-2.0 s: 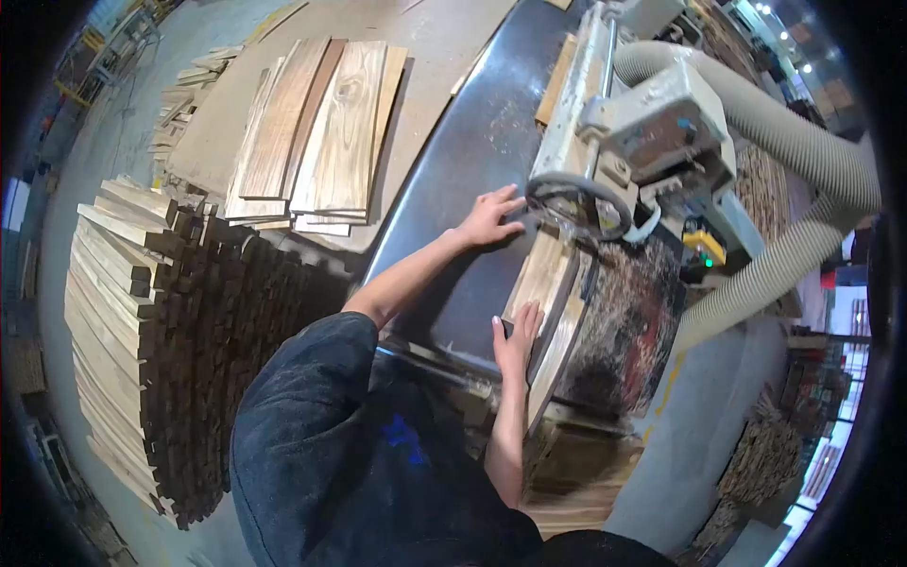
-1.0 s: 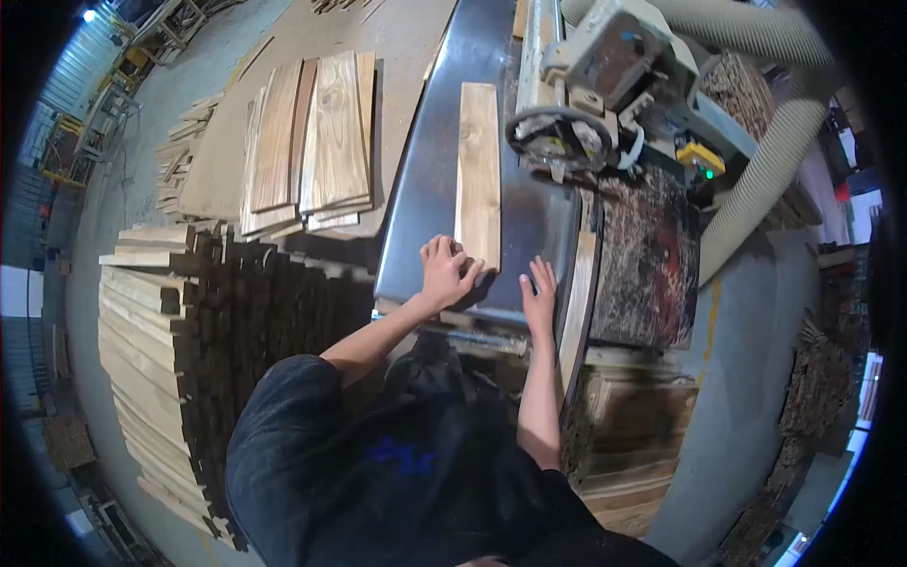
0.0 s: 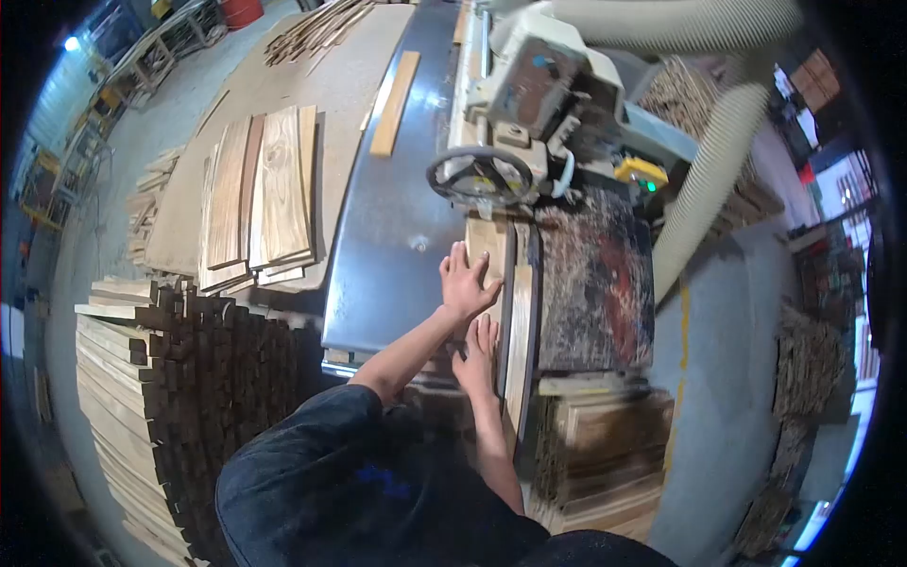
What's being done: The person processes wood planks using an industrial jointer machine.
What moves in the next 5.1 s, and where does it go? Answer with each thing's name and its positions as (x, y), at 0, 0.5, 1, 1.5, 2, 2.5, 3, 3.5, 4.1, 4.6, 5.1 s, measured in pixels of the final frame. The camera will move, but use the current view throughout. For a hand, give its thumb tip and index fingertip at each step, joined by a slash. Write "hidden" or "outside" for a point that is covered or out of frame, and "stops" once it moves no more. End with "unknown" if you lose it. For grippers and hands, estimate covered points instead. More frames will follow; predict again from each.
light tan wood plank: (486, 266) (479, 241) (484, 229) hidden hidden hidden hidden hidden hidden hidden hidden
narrow orange-tan plank: (394, 102) (376, 116) (433, 253) (485, 325) (495, 285) (486, 241) (507, 234) hidden hidden hidden hidden
wide orange-tan plank: hidden hidden hidden (465, 104) (465, 104) (380, 88) (446, 198) (481, 373) (492, 319) (448, 241) (455, 226)
pale plank with swirling grain: (281, 184) (281, 184) (281, 184) (281, 184) (281, 184) (281, 184) (281, 184) (281, 184) (281, 184) (281, 184) (305, 221)
left hand: (499, 281)/(486, 254) (391, 172)/(376, 143) (424, 318)/(424, 292) (480, 366)/(482, 342) (495, 272)/(495, 251) (394, 149)/(376, 135) (411, 269)/(401, 247) (418, 436)/(423, 390) (436, 392)/(449, 342) (400, 247)/(395, 215) (271, 239)/(319, 222)
right hand: (453, 352)/(476, 322) (454, 289)/(477, 261) (434, 297)/(444, 275) (446, 415)/(462, 393) (446, 353)/(477, 326) (457, 298)/(481, 277) (459, 247)/(484, 225) (452, 388)/(466, 372) (448, 401)/(471, 375) (454, 308)/(477, 288) (463, 255)/(482, 240)

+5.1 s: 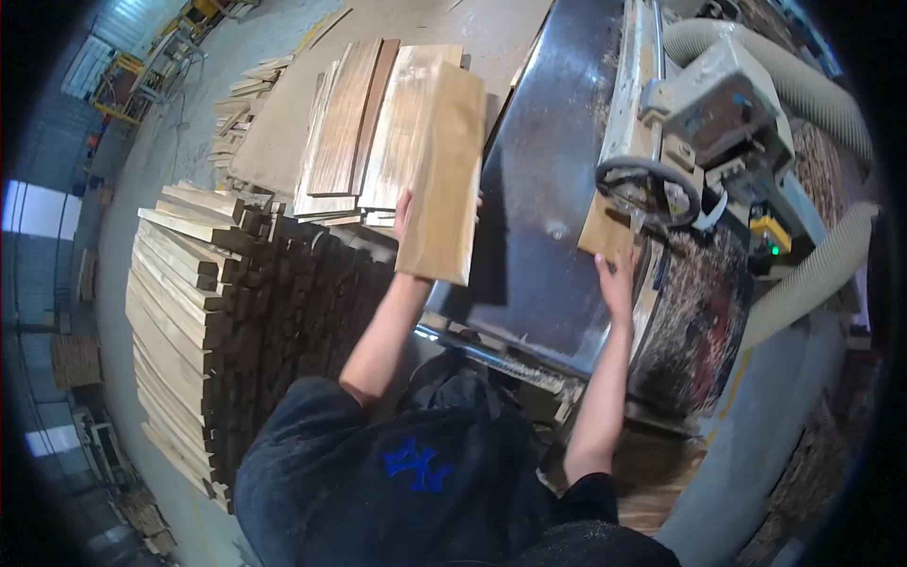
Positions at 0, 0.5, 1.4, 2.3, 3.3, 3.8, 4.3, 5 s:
wide orange-tan plank: (607, 231) (624, 222) hidden hidden hidden hidden hidden hidden
pale plank with swirling grain: (444, 173) (540, 318) (610, 272) (621, 226) hidden hidden hidden hidden
wide pale knotted plank: (404, 106) (404, 106) (404, 106) (430, 174) (462, 329) (450, 312) (538, 335) (593, 302)
left hand: (405, 188)/(466, 183) (519, 385)/(516, 361) (627, 286)/(620, 264) (470, 212)/(415, 186) (481, 372)/(511, 377) (466, 353)/(506, 356) (497, 379)/(479, 340) (568, 318)/(546, 286)
right hand: (597, 257)/(617, 246) (502, 401)/(501, 386) (594, 322)/(572, 328) (616, 255)/(603, 256) (569, 337)/(564, 328) (572, 337)/(566, 328) (513, 412)/(515, 398) (574, 367)/(550, 379)

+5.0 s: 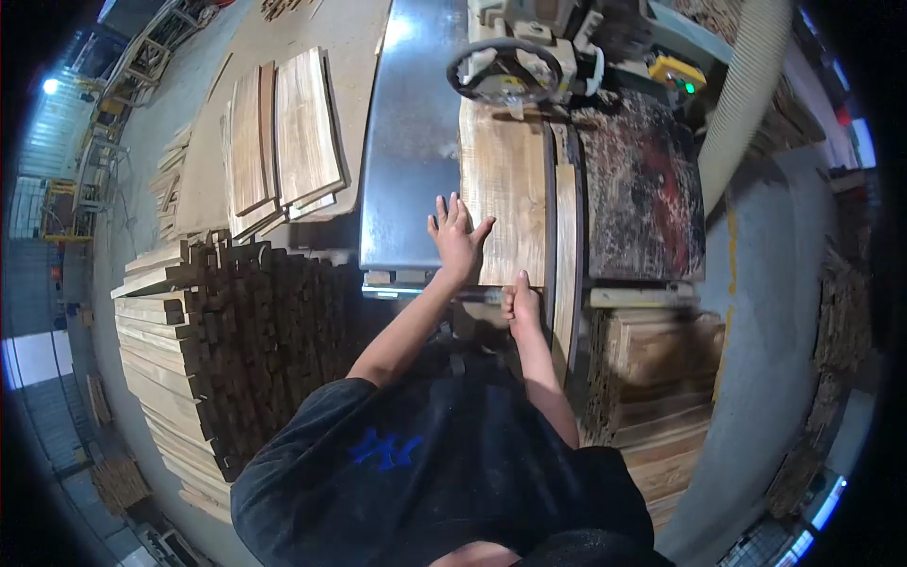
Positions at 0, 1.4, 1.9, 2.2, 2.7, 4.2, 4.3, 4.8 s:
wide pale knotted plank: (505, 196) (489, 111) hidden hidden hidden hidden hidden hidden
plank with a large dark knot: hidden (427, 202) (465, 271) (470, 276) (458, 273) (527, 229) (526, 220) (525, 171)
left hand: (492, 223)/(460, 204) (443, 285)/(422, 248) (438, 270)/(475, 266) (473, 289)/(475, 275) (457, 267)/(453, 279) (532, 246)/(516, 218) (537, 233)/(518, 203) (515, 128)/(502, 115)
right hand: (524, 270)/(505, 291) (457, 270)/(457, 262) (484, 351)/(520, 313) (480, 371)/(497, 332) (487, 367)/(498, 327) (522, 332)/(506, 336) (525, 318)/(503, 328) (530, 216)/(510, 235)

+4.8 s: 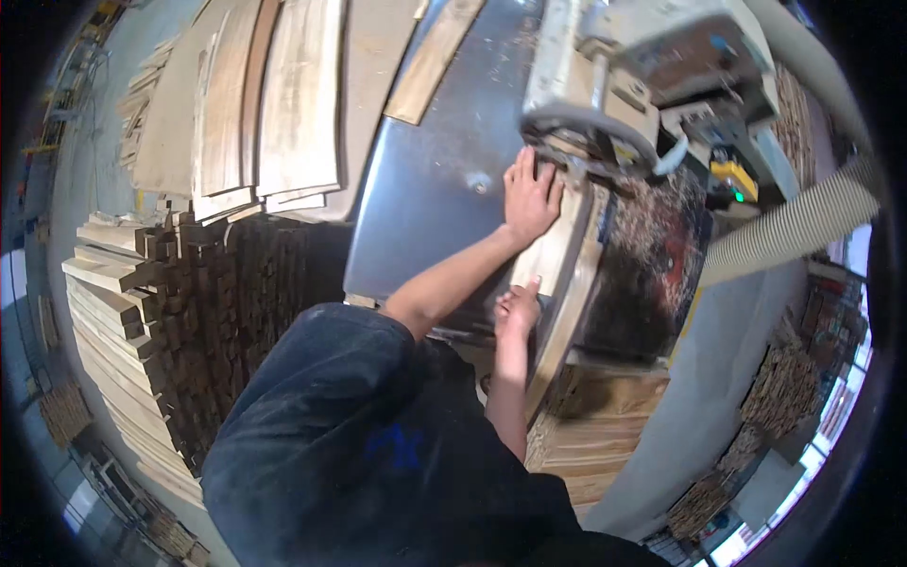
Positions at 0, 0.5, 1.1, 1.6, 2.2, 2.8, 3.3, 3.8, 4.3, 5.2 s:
plank with a large dark knot: (553, 234) (559, 204) hidden hidden hidden hidden hidden hidden hidden hidden
narrow tan plank: (435, 60) (444, 49) (471, 278) (549, 278) (561, 230) (566, 201) hidden hidden hidden hidden
pale rough-edged plank: hidden hidden hidden (454, 86) (454, 86) (468, 198) (509, 285) (545, 247) (540, 217) hidden
pinkish wood plank: (228, 94) (228, 94) (228, 94) (228, 94) (228, 94) (228, 94) (228, 94) (228, 94) (228, 94) (324, 185)
left hand: (561, 185)/(552, 163) (422, 121)/(399, 96) (463, 335)/(465, 302) (540, 302)/(544, 280) (495, 139)/(496, 117) (459, 246)/(455, 220) (498, 331)/(488, 300) (544, 261)/(535, 222) (532, 181)/(526, 140) (375, 272)/(338, 250)
right hand: (540, 278)/(513, 289) (562, 219)/(534, 226) (463, 366)/(451, 356) (510, 344)/(484, 352) (546, 256)/(532, 273) (505, 245)/(511, 233) (481, 368)/(492, 352) (484, 338)/(524, 316) (503, 267)/(547, 246) (501, 262)/(514, 246)

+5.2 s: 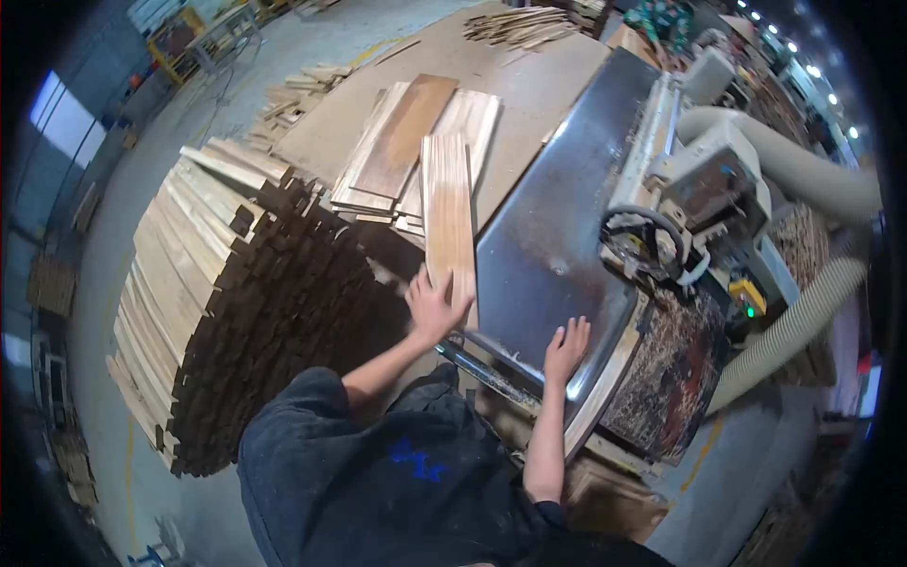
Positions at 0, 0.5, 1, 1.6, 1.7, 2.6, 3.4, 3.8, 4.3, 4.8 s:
pinkish wood plank: (449, 227) (550, 350) (595, 327) (601, 310) (603, 305) hidden hidden hidden hidden hidden
reddish-brown wood plank: (404, 136) (404, 136) (404, 136) (404, 136) (404, 136) (491, 270) (579, 347) (599, 315) (602, 289) (606, 265)
wide cream wood plank: (469, 125) (469, 125) (469, 125) (469, 125) (469, 125) (469, 125) (469, 125) (469, 125) (469, 125) (455, 198)
left hand: (468, 298)/(448, 269) (548, 379)/(548, 340) (602, 349)/(597, 306) (588, 243)/(582, 228) (541, 199)/(534, 190) (481, 336)/(469, 300) (560, 394)/(558, 358) (596, 329)/(592, 296) (507, 168)/(498, 158) (479, 218)/(444, 201)
right hand: (561, 329)/(573, 319) (498, 430)/(515, 416) (520, 411)/(554, 390) (553, 341)/(593, 327) (559, 330)/(596, 318) (517, 362)/(529, 351) (539, 426)/(520, 425) (576, 367)/(557, 368) (604, 326)/(585, 328) (593, 303)/(584, 305)

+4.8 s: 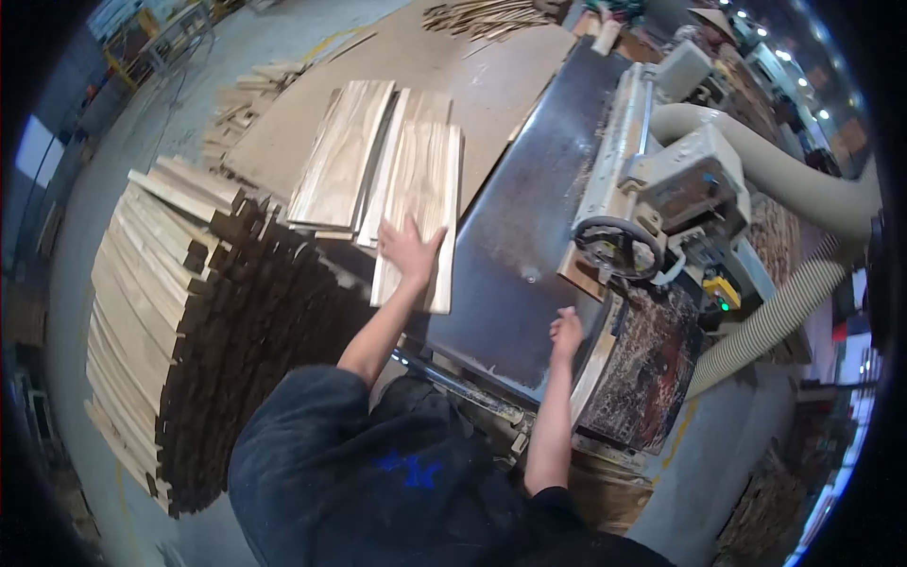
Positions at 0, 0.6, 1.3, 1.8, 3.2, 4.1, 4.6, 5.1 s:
wide cream wood plank: (419, 213) (498, 331) (526, 367) (566, 326) hidden hidden hidden hidden
narrow pale plank: hidden (510, 209) (510, 209) (510, 209) (503, 337) (570, 344) (581, 318) (590, 294)
narrow pinkish-tan plank: hidden hidden hidden hidden (535, 209) (535, 209) (535, 209) (517, 203)
left hand: (446, 230)/(407, 213) (453, 388)/(443, 360) (507, 409)/(509, 378) (564, 341)/(564, 310) (484, 391)/(477, 367) (557, 374)/(552, 348) (520, 241)/(538, 217) (495, 262)/(497, 239)
right hand: (567, 309)/(558, 311) (486, 408)/(497, 396) (491, 444)/(486, 441) (544, 386)/(524, 388) (512, 403)/(489, 393) (536, 395)/(510, 397) (567, 341)/(547, 346) (580, 309)/(563, 312)

